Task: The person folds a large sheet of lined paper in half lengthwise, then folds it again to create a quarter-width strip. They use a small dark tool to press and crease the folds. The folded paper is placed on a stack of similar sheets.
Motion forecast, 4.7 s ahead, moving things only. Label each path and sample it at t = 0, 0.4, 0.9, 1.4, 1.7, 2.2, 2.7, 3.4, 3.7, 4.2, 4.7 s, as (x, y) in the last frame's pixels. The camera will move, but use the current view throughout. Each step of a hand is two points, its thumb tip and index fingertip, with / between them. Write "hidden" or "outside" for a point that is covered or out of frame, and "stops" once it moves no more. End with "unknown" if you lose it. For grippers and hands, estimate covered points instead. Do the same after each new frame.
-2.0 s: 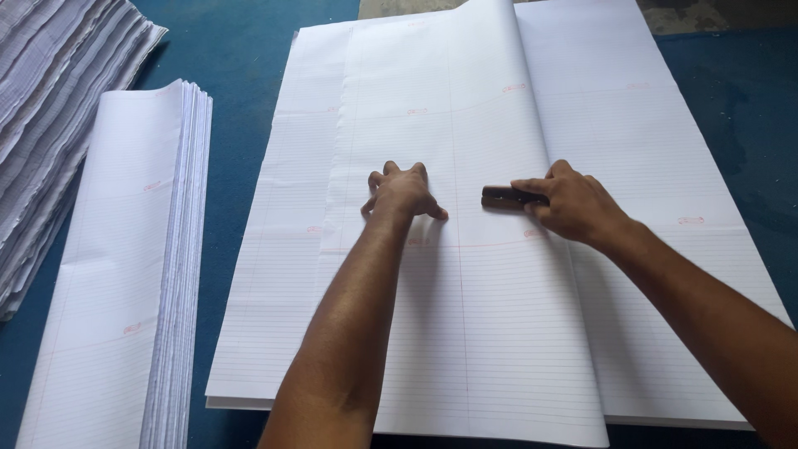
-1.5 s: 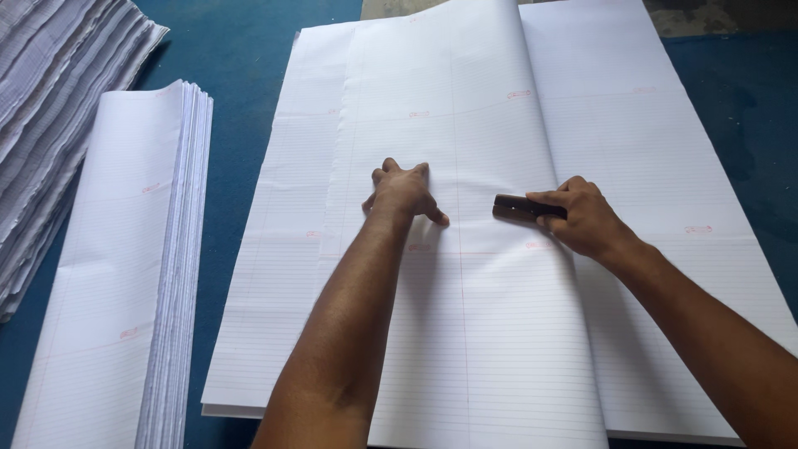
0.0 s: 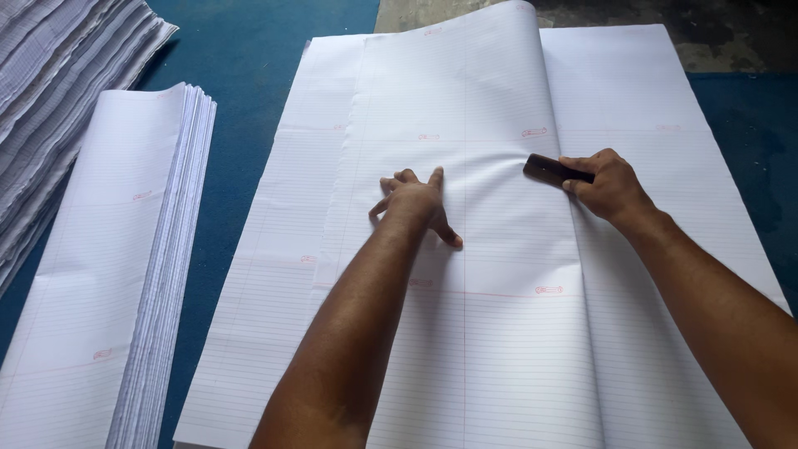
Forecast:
large folded lined paper sheet: (461, 231) (459, 236) (468, 239) (468, 239) (467, 243) (466, 240) (460, 233) (460, 231) (462, 250) (462, 232) (461, 235)
small dark creasing tool: (557, 172) (555, 164) (561, 154) (562, 144) (557, 137) (554, 117) (549, 100) (551, 82) (553, 76) (553, 70) (549, 81)
left hand: (463, 244)/(437, 172) (461, 247)/(437, 178) (469, 236)/(444, 177) (472, 247)/(462, 174) (468, 249)/(469, 173) (478, 242)/(466, 180) stops
right hand: (563, 185)/(559, 163) (559, 176)/(558, 154) (565, 166)/(564, 145) (565, 156)/(565, 136) (560, 149)/(559, 129) (558, 130)/(559, 109) (552, 111)/(555, 90) (553, 95)/(561, 74) (554, 89)/(562, 70) (552, 83)/(563, 65) (551, 93)/(557, 73)

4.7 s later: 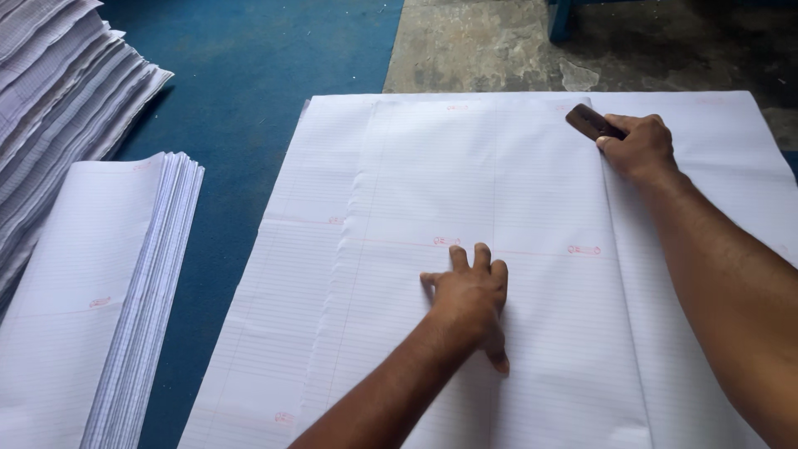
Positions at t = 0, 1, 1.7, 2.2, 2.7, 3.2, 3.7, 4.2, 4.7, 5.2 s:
large folded lined paper sheet: (484, 324) (484, 297) (483, 287) (482, 276) (484, 290) (486, 310) (487, 314) (487, 313) (489, 325) (491, 323)
small dark creasing tool: (596, 126) (602, 176) (607, 204) (612, 220) (629, 274) (649, 324) (653, 342) (662, 371) (672, 419) outside
left hand: (506, 375)/(494, 265) (512, 318)/(482, 244) (519, 341)/(492, 233) (525, 325)/(486, 249) (526, 340)/(483, 265) (525, 362)/(467, 296) (519, 425)/(458, 322) (522, 416)/(464, 340) (522, 424)/(459, 340) (525, 415)/(461, 334)
right hand: (599, 142)/(607, 116) (609, 191)/(605, 164) (616, 221)/(609, 193) (620, 240)/(614, 211) (641, 293)/(631, 260) (660, 344)/(647, 305) (667, 365)/(653, 324) (674, 396)/(658, 352) (689, 448)/(671, 401) outside/(679, 434)

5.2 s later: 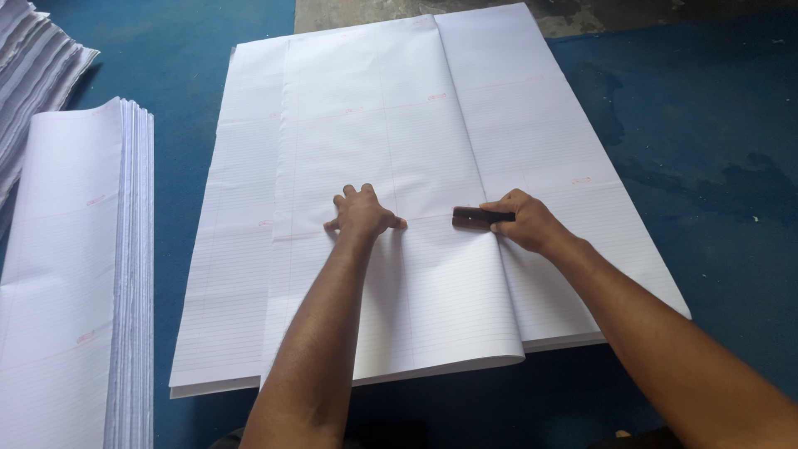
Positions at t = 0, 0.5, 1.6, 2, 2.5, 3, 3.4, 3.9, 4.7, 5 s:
small dark creasing tool: (483, 220) (485, 219) (488, 234) (493, 248) (496, 265) (495, 271) (498, 272) (497, 270) (498, 281) (500, 281)
left hand: (409, 225)/(371, 197) (406, 227)/(375, 202) (402, 276)/(371, 222) (401, 273)/(371, 221) (400, 272)/(369, 222) (400, 264)/(371, 234) (397, 256)/(373, 229) (416, 276)/(401, 241) (415, 270)/(401, 238) (442, 286)/(434, 255)
right hand: (491, 230)/(482, 213) (491, 231)/(482, 213) (495, 245)/(486, 227) (500, 262)/(490, 242) (504, 278)/(491, 260) (505, 285)/(492, 266) (505, 284)/(493, 266) (505, 282)/(493, 263) (507, 293)/(493, 275) (509, 293)/(494, 275)

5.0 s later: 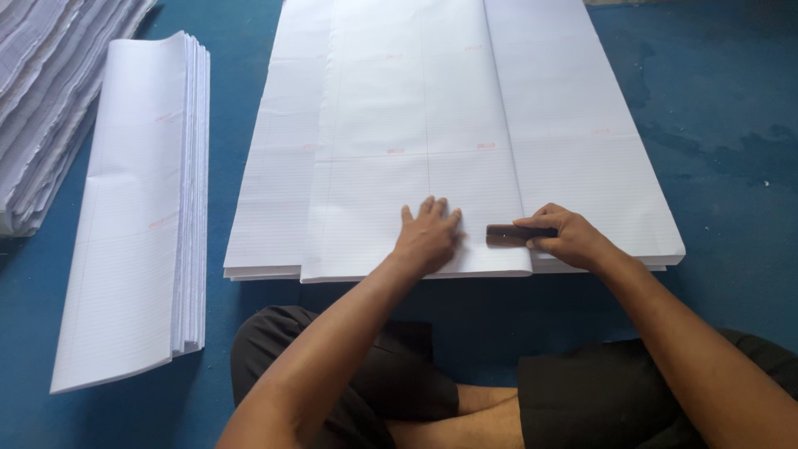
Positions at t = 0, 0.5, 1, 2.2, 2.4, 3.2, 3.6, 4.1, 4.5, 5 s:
small dark creasing tool: (520, 234) (520, 229) (522, 221) (522, 261) (524, 265) (627, 197) (683, 202) hidden hidden hidden
left hand: (464, 234)/(459, 207) (485, 288)/(481, 235) (483, 271)/(475, 227) (490, 284)/(470, 216) (490, 278)/(470, 216) (482, 253)/(471, 215) (394, 208)/(380, 184) (326, 181)/(306, 171) (321, 166)/(308, 163) (325, 147)/(312, 144)
right hand: (527, 246)/(514, 229) (527, 241)/(517, 223) (525, 235)/(519, 216) (532, 267)/(514, 252) (534, 270)/(516, 256) (632, 196)/(631, 178) (691, 203)/(696, 187) (683, 223)/(689, 213) (605, 163)/(612, 149) (522, 135)/(530, 130)

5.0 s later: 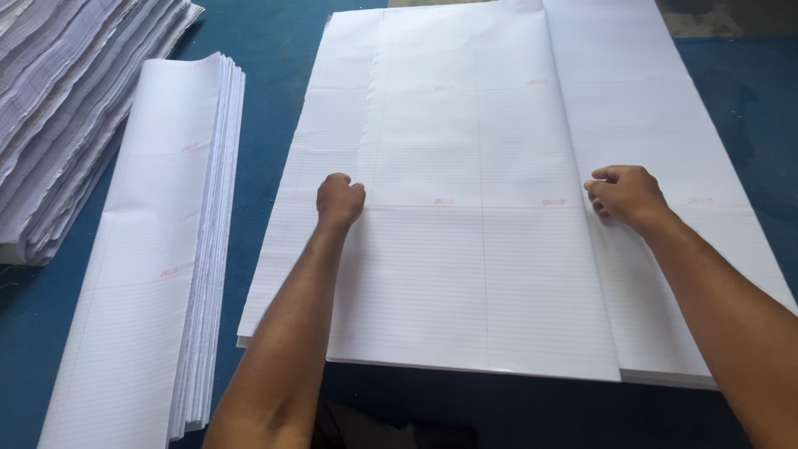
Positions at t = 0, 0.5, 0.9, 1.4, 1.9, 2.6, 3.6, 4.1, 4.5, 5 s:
large folded lined paper sheet: (469, 166) (476, 180) (510, 187) (502, 188) (484, 187) (485, 191) (476, 187) stops
left hand: (359, 186)/(344, 180) (358, 198)/(355, 191) (390, 197)/(390, 194) (404, 201)/(405, 195) (408, 205)/(406, 202) (413, 205)/(413, 195) (428, 195)/(414, 193) stops
right hand: (590, 186)/(598, 179) (566, 177)/(572, 178) (607, 178)/(610, 168) (572, 153)/(582, 133) (478, 179)/(503, 152) (514, 184)/(536, 152) (489, 179)/(510, 147) (478, 181)/(500, 150) (478, 181)/(500, 150) (486, 186)/(507, 152)

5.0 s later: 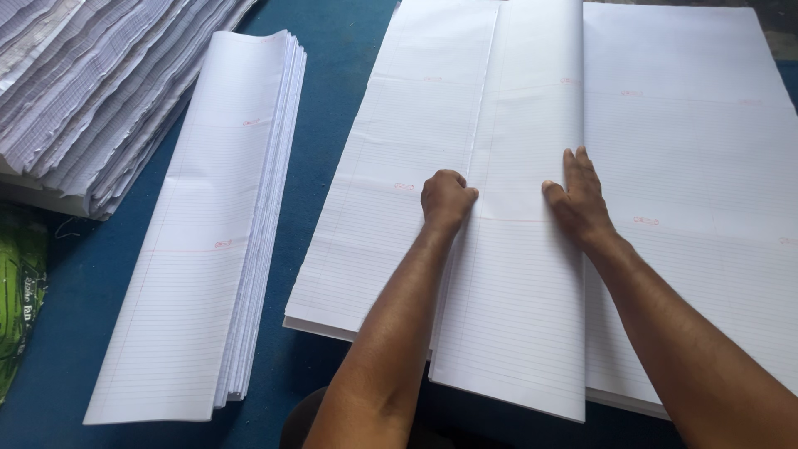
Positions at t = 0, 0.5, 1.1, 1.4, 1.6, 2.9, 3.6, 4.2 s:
large folded lined paper sheet: (527, 185) (529, 184) (528, 185) (528, 187) (527, 188) (516, 182) (511, 177) hidden
left hand: (476, 190)/(465, 188) (473, 192)/(465, 187) (472, 184)/(465, 188) (464, 187)/(459, 188) (462, 188)/(457, 187) (511, 216)/(516, 158) (517, 218)/(512, 156) unknown
right hand: (547, 186)/(573, 152) (546, 186)/(572, 151) (545, 187)/(571, 156) (545, 189)/(570, 157) (544, 191)/(569, 158) (531, 189)/(553, 153) (691, 199)/(695, 190) outside

